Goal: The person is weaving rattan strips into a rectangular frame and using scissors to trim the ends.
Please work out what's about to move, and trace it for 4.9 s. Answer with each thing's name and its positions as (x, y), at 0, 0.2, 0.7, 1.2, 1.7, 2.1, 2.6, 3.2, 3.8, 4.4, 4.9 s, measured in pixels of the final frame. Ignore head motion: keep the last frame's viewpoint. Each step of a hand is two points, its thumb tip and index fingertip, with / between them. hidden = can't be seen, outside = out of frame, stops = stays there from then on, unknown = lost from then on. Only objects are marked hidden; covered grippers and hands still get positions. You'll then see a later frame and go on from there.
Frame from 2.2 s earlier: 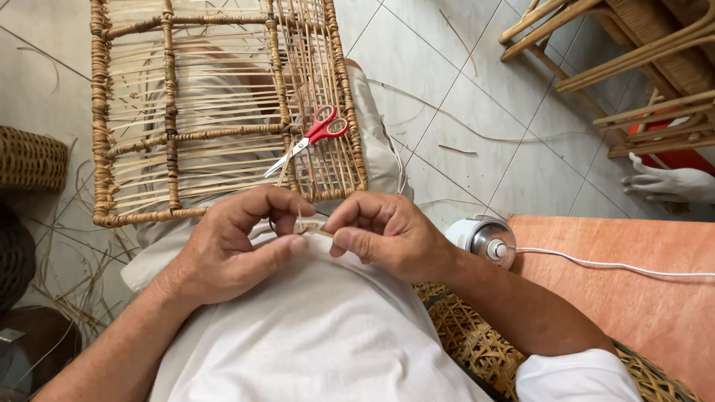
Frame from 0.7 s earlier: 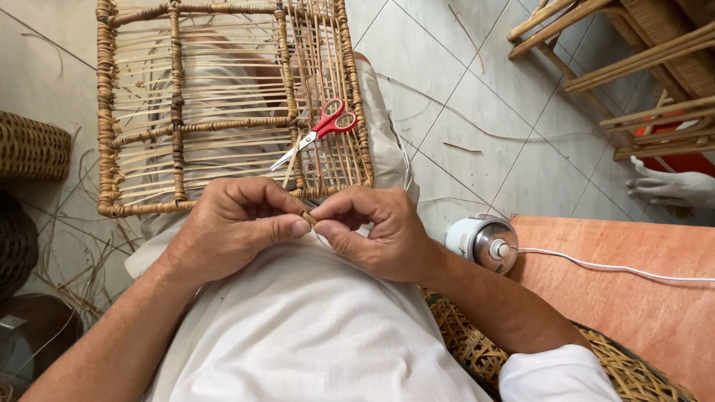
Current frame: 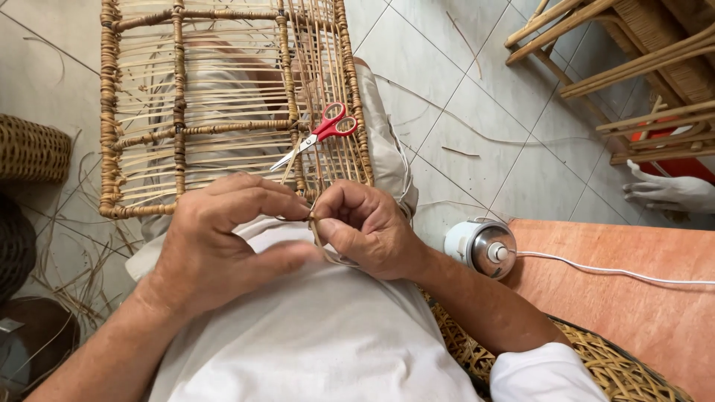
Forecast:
thin rattan strip: (314, 227) (310, 225) (314, 215) (327, 226) (324, 226) (321, 227) (324, 223) (315, 222) (316, 213) (317, 207) (310, 209)
left hand: (313, 258)/(301, 218) (305, 245)/(298, 218) (300, 228)/(298, 214) (312, 238)/(311, 228) (328, 247)/(335, 239) (313, 270)/(308, 256) (311, 253)/(313, 247) (298, 228)/(312, 197) (279, 210)/(297, 182) (285, 238)/(303, 201) (286, 234)/(301, 211)
right hand: (328, 233)/(321, 222) (326, 233)/(323, 228) (334, 227)/(321, 216) (338, 223)/(335, 230) (335, 219)/(334, 224) (339, 227)/(338, 238) (342, 222)/(354, 237) (342, 265)/(343, 275) (352, 217)/(333, 201) (343, 204)/(336, 192) (328, 209)/(322, 193)

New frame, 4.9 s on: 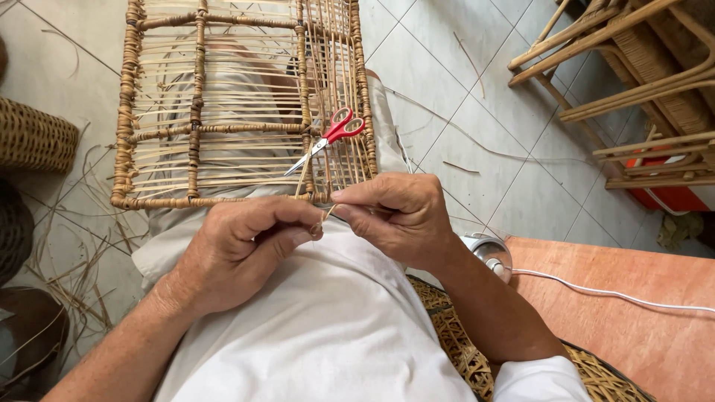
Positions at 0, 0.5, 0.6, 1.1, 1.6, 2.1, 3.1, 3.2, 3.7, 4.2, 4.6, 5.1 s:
thin rattan strip: (326, 216) (324, 206) (327, 203) (324, 212) (323, 197) (329, 184) (319, 165) (319, 164) (313, 168) (308, 168) (306, 179) (305, 188)
left hand: (301, 239)/(318, 217) (294, 220)/(305, 203) (296, 221)/(315, 197) (310, 227)/(337, 195) (293, 227)/(297, 206) (311, 203)/(314, 190) (303, 179)/(308, 161) (299, 174)/(303, 156) (291, 169)/(302, 159) (285, 167)/(296, 163) (283, 175)/(294, 171) (285, 185)/(302, 173)
right hand: (343, 216)/(339, 200) (341, 207)/(338, 195) (347, 204)/(344, 190) (340, 215)/(336, 205) (352, 193)/(349, 186) (348, 180)/(346, 174) (330, 171)/(331, 168) (332, 168)/(332, 165) (325, 175)/(324, 173) (317, 175)/(317, 174) (312, 182)/(314, 180) (308, 195)/(310, 195)

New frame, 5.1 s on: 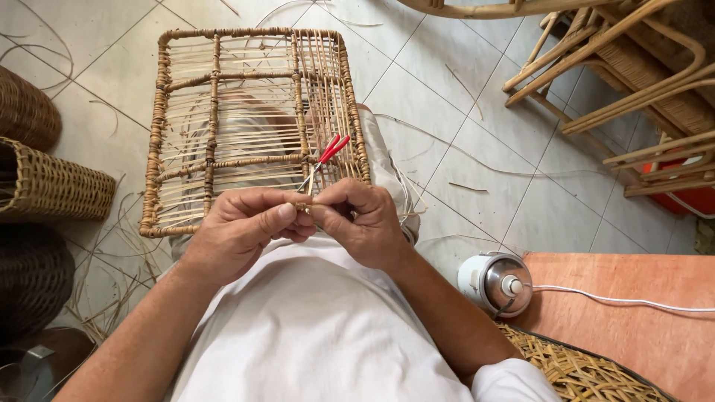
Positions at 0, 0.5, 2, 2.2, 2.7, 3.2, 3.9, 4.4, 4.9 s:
thin rattan strip: (306, 208) (309, 207) (318, 218) (316, 218) (310, 214) (310, 203) (309, 204) (304, 212) (307, 216)
left hand: (289, 207)/(304, 196) (291, 204)/(299, 195) (309, 216)/(313, 214) (307, 216)/(313, 222) (299, 210)/(303, 213) (296, 203)/(306, 212) (299, 207)/(300, 198) (292, 230)/(301, 220) (275, 204)/(259, 208)
right hand: (308, 213)/(310, 213) (315, 209)/(316, 214) (327, 222)/(320, 221) (323, 217)/(319, 217) (323, 214)/(318, 212) (308, 206)/(303, 206) (312, 208)/(313, 196) (316, 223)/(314, 218) (329, 222)/(317, 233)

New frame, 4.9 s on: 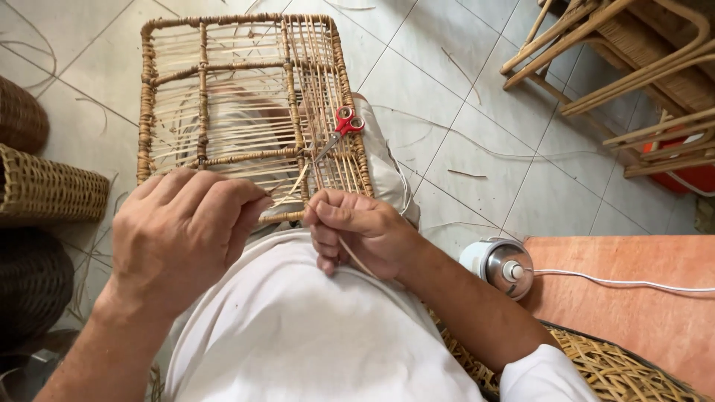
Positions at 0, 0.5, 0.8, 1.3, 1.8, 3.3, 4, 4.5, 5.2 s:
thin rattan strip: (299, 201) (294, 200) (295, 189) (282, 207) (297, 195) (312, 209) (319, 208) (320, 217) (319, 223)
left hand: (266, 189)/(249, 194) (246, 243)/(226, 219) (261, 208)/(250, 193) (282, 240)/(285, 230) (238, 218)/(245, 211) (324, 245)/(331, 238) (310, 226)/(303, 223) (305, 235)/(312, 229) (302, 241)/(305, 227)
right hand: (323, 206)/(311, 219) (304, 203)/(296, 212) (310, 196)/(305, 207) (300, 201)/(291, 212) (312, 200)/(306, 212) (332, 218)/(319, 217) (331, 217)/(325, 216) (327, 225)/(330, 223) (331, 227)/(331, 224)

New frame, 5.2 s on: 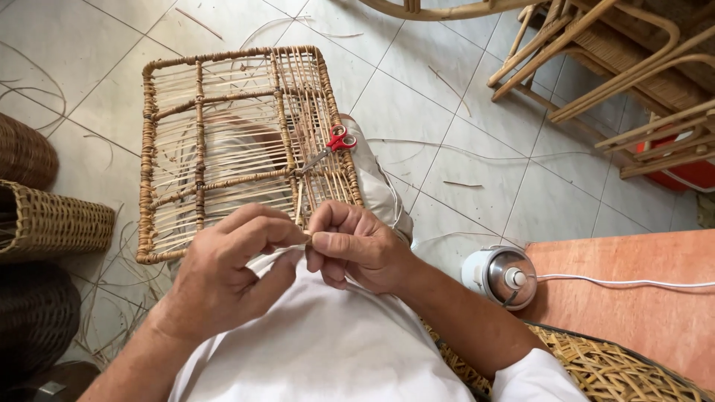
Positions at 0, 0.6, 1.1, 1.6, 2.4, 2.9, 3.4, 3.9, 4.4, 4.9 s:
thin rattan strip: (308, 239) (316, 247) (318, 247) (316, 256) (315, 270) (313, 274) (325, 266) (331, 258) (328, 272) (330, 284)
left hand: (293, 257)/(295, 243) (300, 245)/(304, 251) (307, 255)/(309, 252) (311, 264)/(308, 260) (302, 280)/(296, 280) (303, 287)/(297, 287) (311, 279)/(310, 271) (316, 267)/(323, 265) (317, 278)/(313, 275) (319, 295)/(306, 293)
right hand: (320, 242)/(320, 239) (330, 243)/(324, 241) (331, 242)/(326, 247) (322, 259)/(319, 257) (332, 274)/(330, 269) (328, 275)/(322, 273) (338, 270)/(334, 268) (349, 261)/(342, 262) (337, 277)/(344, 277) (345, 280)/(345, 295)

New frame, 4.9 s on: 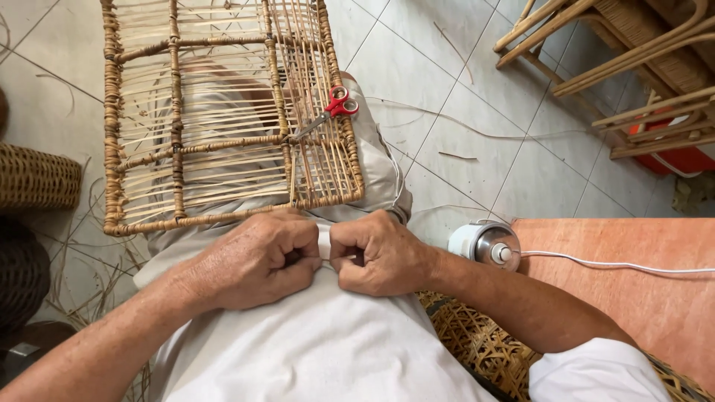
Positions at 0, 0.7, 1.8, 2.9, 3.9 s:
thin rattan strip: (326, 260) (323, 252) (317, 270) (318, 274) (316, 253)
left hand: (314, 271)/(300, 269) (320, 269)/(316, 261) (280, 284)/(295, 284) (291, 289)/(295, 289) (314, 268)/(306, 264)
right hand: (341, 257)/(342, 273) (364, 253)/(349, 263) (358, 290)/(347, 303) (334, 286)/(362, 295) (323, 261)/(321, 259)

